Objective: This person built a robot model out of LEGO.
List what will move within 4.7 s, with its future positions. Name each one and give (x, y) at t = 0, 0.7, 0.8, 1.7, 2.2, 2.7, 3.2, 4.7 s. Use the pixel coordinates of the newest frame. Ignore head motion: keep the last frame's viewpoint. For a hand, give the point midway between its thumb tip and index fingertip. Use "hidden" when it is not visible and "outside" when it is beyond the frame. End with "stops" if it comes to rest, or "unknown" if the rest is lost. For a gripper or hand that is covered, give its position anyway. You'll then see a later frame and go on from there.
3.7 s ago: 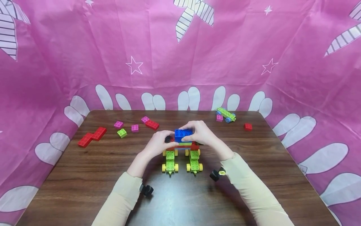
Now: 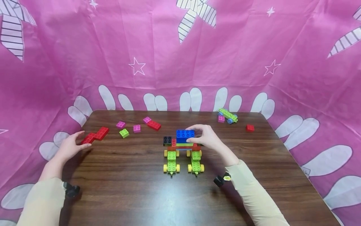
red 2x4 brick: (89, 139) (89, 139) (89, 139) (88, 137) (89, 127) (107, 113) (131, 107) (177, 130)
left hand: (88, 139) (88, 141) (88, 142) (86, 139) (89, 127) (109, 114) (133, 109) (181, 131)

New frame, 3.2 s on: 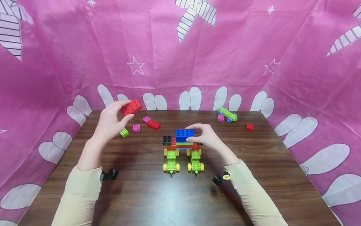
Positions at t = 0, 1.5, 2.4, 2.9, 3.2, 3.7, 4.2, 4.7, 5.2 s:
red 2x4 brick: (131, 107) (176, 130) stops
left hand: (133, 109) (180, 131) (181, 132) (184, 132) (184, 133) (184, 134) (184, 133) (166, 122) (122, 120)

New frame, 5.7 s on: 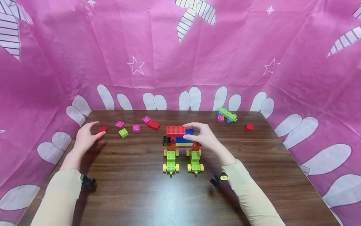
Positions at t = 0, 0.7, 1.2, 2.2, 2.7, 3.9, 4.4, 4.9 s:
red 2x4 brick: (102, 131) (101, 132) (101, 132) (113, 117) (146, 111) (194, 126) stops
left hand: (102, 128) (101, 134) (101, 134) (113, 119) (148, 112) (195, 127) stops
right hand: (187, 131) (186, 132) (186, 132) (186, 131) (187, 129) (196, 126) (197, 128) (198, 128)

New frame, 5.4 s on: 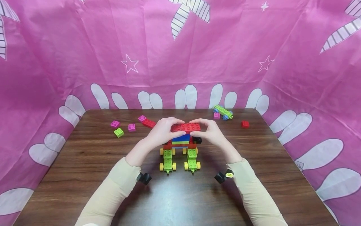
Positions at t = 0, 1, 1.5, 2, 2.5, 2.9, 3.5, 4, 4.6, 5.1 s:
left hand: (188, 129) (189, 130) (188, 130) (189, 131) (189, 131) (189, 131) (188, 131) (180, 122) (155, 116) (153, 121)

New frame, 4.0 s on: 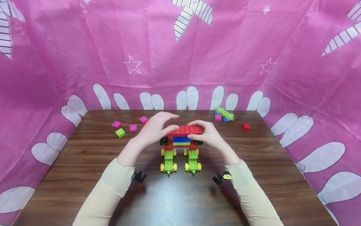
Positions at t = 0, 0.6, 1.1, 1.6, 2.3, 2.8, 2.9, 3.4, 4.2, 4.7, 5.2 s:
red 2x4 brick: (151, 124) (151, 124) (151, 124) (151, 124) (154, 125) (154, 126) (154, 127) (153, 127) (154, 123) (156, 115) (169, 116)
left hand: (181, 122) (157, 117) (155, 122) (156, 124) (156, 126) (157, 127) (157, 127) (157, 129) (158, 124) (161, 116) (175, 117)

